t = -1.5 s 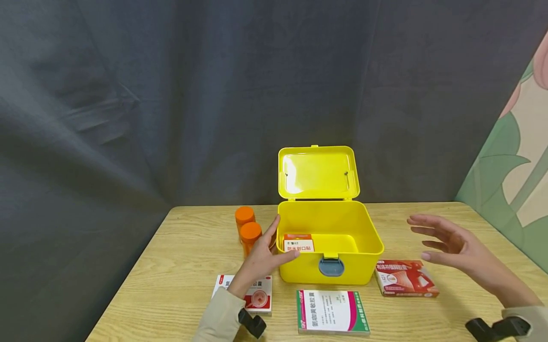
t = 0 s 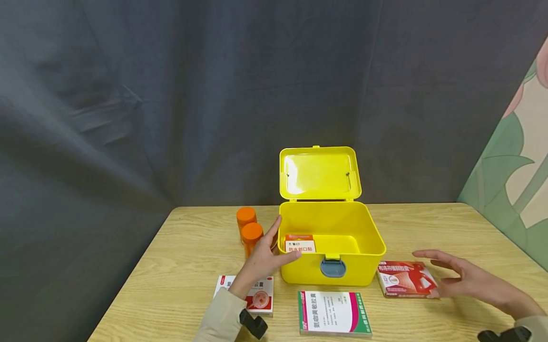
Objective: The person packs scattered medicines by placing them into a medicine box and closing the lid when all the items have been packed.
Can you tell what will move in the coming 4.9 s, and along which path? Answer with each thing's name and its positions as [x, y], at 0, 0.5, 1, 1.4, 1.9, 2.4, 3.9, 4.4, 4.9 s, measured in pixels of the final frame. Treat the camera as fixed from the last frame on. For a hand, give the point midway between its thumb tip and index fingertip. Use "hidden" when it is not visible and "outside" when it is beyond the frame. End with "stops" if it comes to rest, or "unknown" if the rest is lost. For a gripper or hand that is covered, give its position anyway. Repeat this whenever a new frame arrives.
red medicine carton: [408, 279] [408, 279] [408, 280] [408, 280] [410, 274] [418, 268] [427, 251] [421, 243] [411, 235]
right hand: [428, 269] [425, 278] [424, 282] [425, 282] [429, 276] [438, 271] [452, 253] [447, 247] [435, 241]

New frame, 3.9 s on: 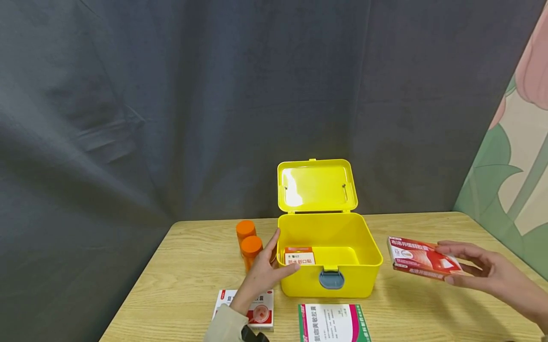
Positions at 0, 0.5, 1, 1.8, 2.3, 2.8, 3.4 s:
red medicine carton: [424, 258] [418, 250] [407, 243] [383, 239] [374, 235] [362, 232] hidden
right hand: [449, 260] [443, 254] [431, 248] [406, 243] [397, 240] [385, 236] unknown

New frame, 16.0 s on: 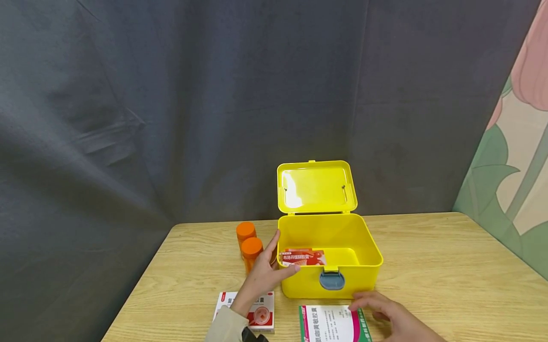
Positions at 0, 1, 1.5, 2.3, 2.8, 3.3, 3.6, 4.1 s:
white and green medicine carton with pink stripe: [335, 327] [335, 327] [335, 327] [337, 330] [340, 330] [343, 328] [345, 321] [343, 304]
right hand: [361, 323] [360, 328] [360, 326] [366, 328] [371, 327] [374, 323] [376, 317] [376, 305]

